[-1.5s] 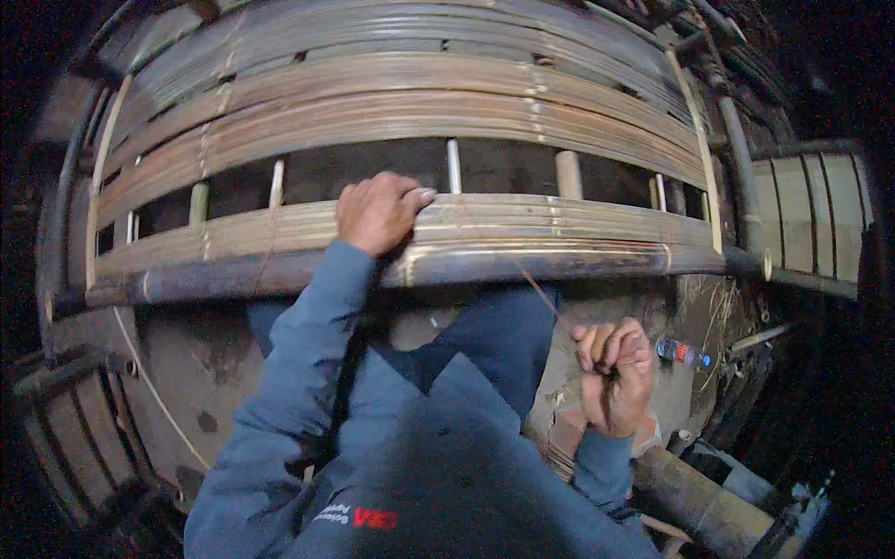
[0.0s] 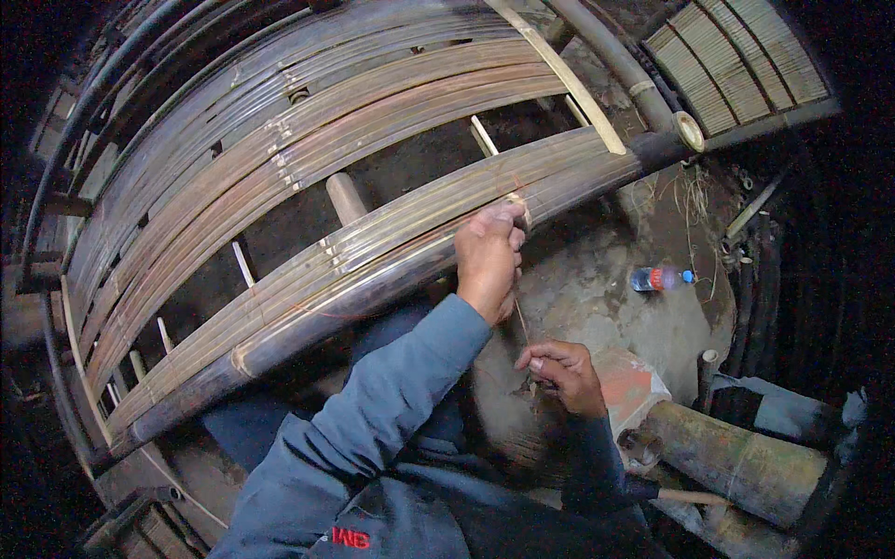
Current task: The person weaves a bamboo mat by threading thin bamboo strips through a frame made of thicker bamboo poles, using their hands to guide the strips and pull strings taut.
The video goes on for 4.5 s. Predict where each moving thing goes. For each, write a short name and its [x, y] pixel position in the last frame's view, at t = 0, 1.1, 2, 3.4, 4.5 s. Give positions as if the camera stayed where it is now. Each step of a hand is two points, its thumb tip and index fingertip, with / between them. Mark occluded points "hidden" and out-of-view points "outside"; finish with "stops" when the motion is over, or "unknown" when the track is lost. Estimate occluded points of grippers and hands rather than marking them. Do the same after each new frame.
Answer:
thin reddish-brown binding string: [522, 319] [567, 318] [618, 226] [512, 146] [533, 128]
left hand: [523, 215]/[538, 217] [564, 262]/[578, 278] [493, 158]/[480, 155] [481, 149]/[469, 151] [497, 151]/[494, 154]
right hand: [532, 364]/[519, 360] [592, 427]/[580, 419] [730, 247]/[718, 262] [510, 136]/[523, 129] [567, 111]/[578, 124]

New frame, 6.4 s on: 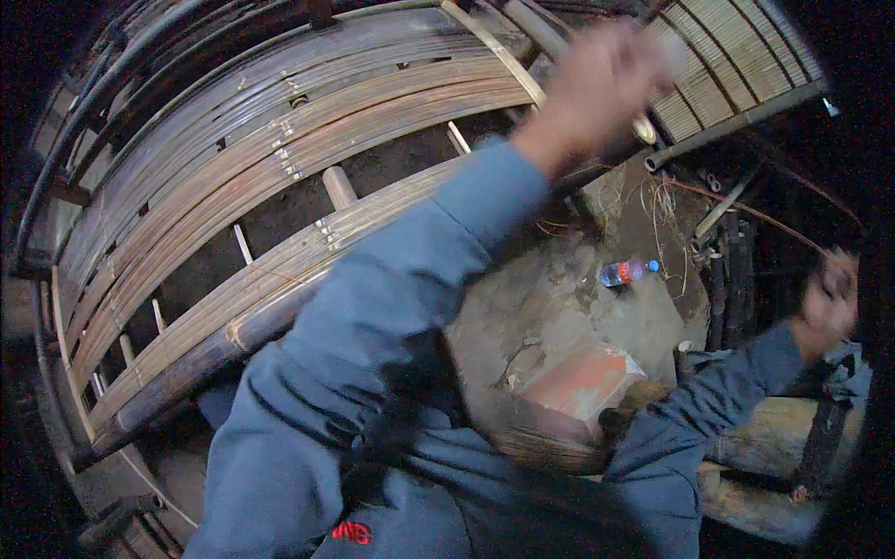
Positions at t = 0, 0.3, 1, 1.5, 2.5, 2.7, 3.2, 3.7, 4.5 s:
thin reddish-brown binding string: [734, 205] [574, 223] [499, 174] [507, 170] [545, 193] [526, 180] [504, 130] [477, 142] [506, 130]
long thin bamboo slat: [207, 296] [207, 296] [207, 296] [207, 296] [205, 286] [202, 289] [208, 287] [206, 292] [207, 275]
left hand: [668, 100]/[657, 80] [558, 419]/[580, 398] [475, 163]/[456, 163] [467, 153]/[451, 133] [468, 153]/[452, 153] [464, 153]/[450, 150] [455, 145]/[447, 147] [455, 149]/[444, 155] [472, 126]/[468, 126]

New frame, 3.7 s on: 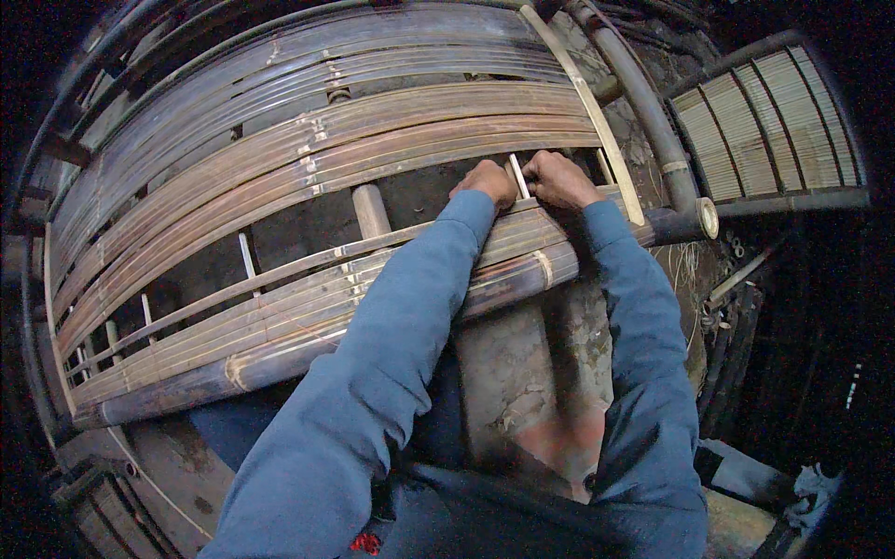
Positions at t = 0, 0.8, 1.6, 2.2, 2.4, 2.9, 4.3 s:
thin reddish-brown binding string: [530, 180] [577, 193] [720, 330] [584, 322] [542, 215] [574, 206] [603, 250]
left hand: [504, 182]/[488, 183] [538, 174]/[531, 170] [851, 311]/[835, 302] [547, 363]/[556, 342] [523, 230]/[503, 195] [529, 237]/[505, 195] [519, 182]/[504, 175]
right hand: [529, 186]/[522, 178] [666, 191]/[653, 204] [727, 347]/[726, 318] [610, 353]/[616, 335] [555, 237]/[580, 224] [668, 191]/[658, 216] [674, 238]/[670, 213]

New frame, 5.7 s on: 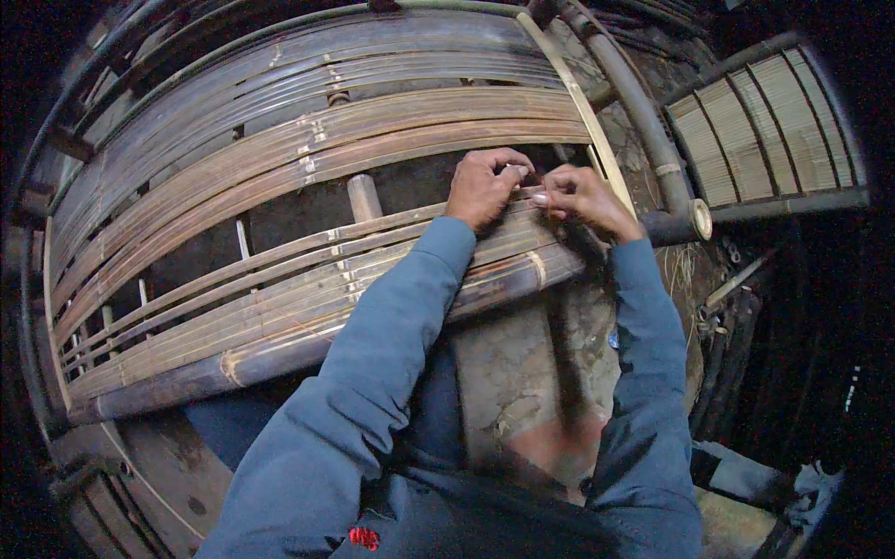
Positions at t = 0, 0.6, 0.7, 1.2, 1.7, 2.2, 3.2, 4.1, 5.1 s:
thin reddish-brown binding string: hidden hidden hidden hidden hidden hidden hidden [385, 359] [291, 253]
thin reddish-brown binding string: [533, 189] [628, 275] [558, 178] hidden hidden hidden hidden hidden hidden
long thin bamboo slat: [196, 286] [196, 283] [183, 269] stops
long thin bamboo slat: [200, 300] [200, 296] [202, 299] [202, 299] [202, 299] [202, 299] [202, 299] [212, 300] [166, 333]
left hand: [526, 173]/[530, 170] [524, 175]/[524, 169] [529, 182]/[530, 168] [502, 328]/[527, 296] [158, 400]/[148, 384] [75, 369]/[69, 359] [208, 352]/[195, 326] [266, 260]/[269, 259] [238, 274]/[248, 264]
right hand: [548, 198]/[551, 193] [763, 428]/[766, 429] [653, 434]/[660, 424] [513, 262]/[521, 258] [318, 312]/[326, 308] [349, 278]/[363, 281] [469, 339]/[442, 363] [553, 392]/[540, 370] [261, 271]/[259, 242]

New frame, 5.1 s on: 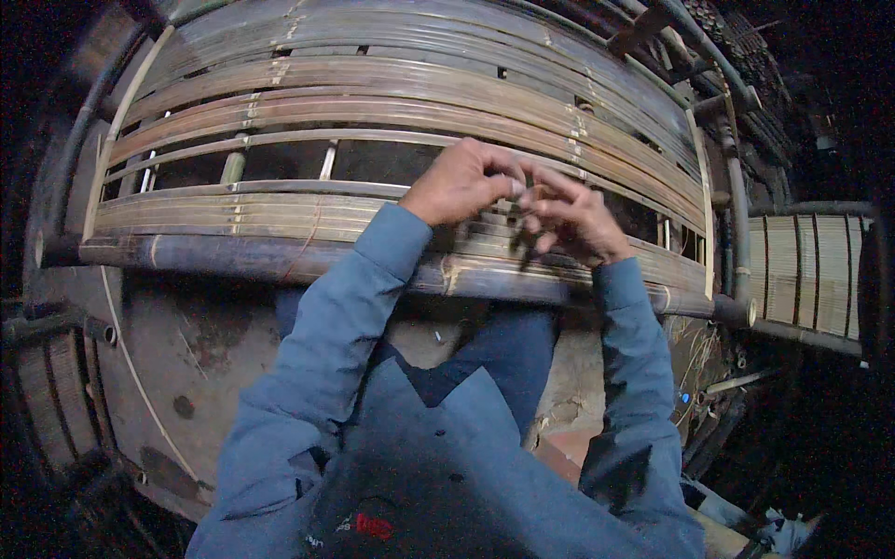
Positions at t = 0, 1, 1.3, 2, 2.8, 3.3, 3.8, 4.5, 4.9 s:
thin reddish-brown binding string: [519, 200] [733, 360] [752, 390] [650, 331] [544, 258] [547, 268] [537, 253] [556, 259] [604, 292]
left hand: [518, 192]/[518, 190] [536, 171]/[527, 154] [625, 342]/[631, 315] [590, 480]/[600, 473] [499, 199]/[486, 192] [451, 174]/[449, 167] [497, 202]/[481, 194] [502, 206]/[484, 200] [494, 194]/[488, 148]
right hand: [537, 203]/[521, 177] [828, 405]/[836, 385] unknown

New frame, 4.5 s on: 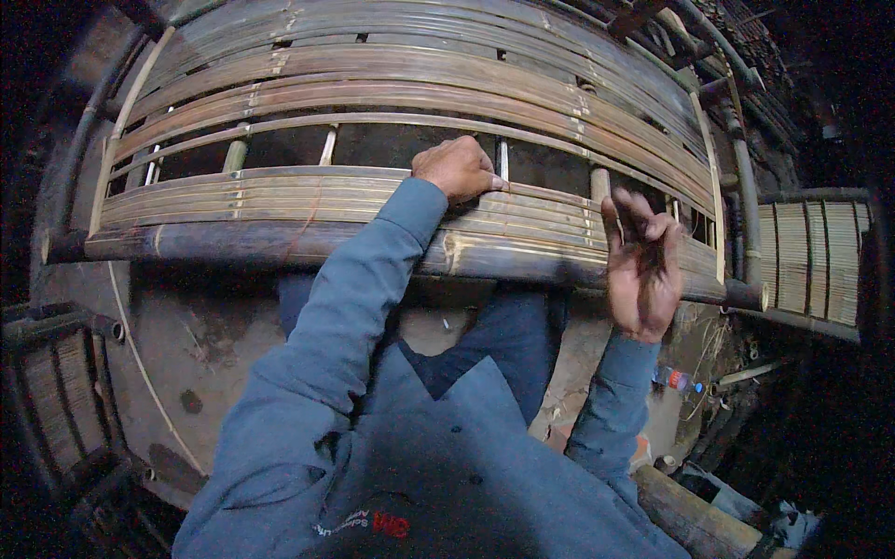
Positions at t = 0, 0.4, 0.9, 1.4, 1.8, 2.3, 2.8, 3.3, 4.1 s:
thin reddish-brown binding string: [559, 238] [610, 273] [632, 296] [527, 213] [517, 173] [528, 166] [667, 215] [549, 178] [549, 178]
thin reddish-brown binding string: [308, 221] [308, 221] [308, 221] [308, 221] [308, 221] [308, 221] [308, 221] [308, 221] [472, 352]
long thin bamboo slat: [420, 120] [420, 120] [424, 128] [419, 152] [415, 155] [409, 151] [411, 136] stops
left hand: [503, 186]/[484, 182] [493, 173]/[485, 127] [492, 167]/[484, 128] [490, 149]/[478, 148] [486, 153]/[480, 148] [511, 151]/[514, 147] [503, 137]/[501, 135] [406, 195]/[394, 152] [256, 390]/[260, 380]
right hand: [676, 226]/[648, 242] [674, 313]/[654, 324] [756, 356]/[750, 349] [584, 174]/[590, 172] [519, 160]/[515, 151] [520, 172]/[509, 161] [835, 387]/[844, 391] [698, 430]/[699, 408] [642, 244]/[632, 248]

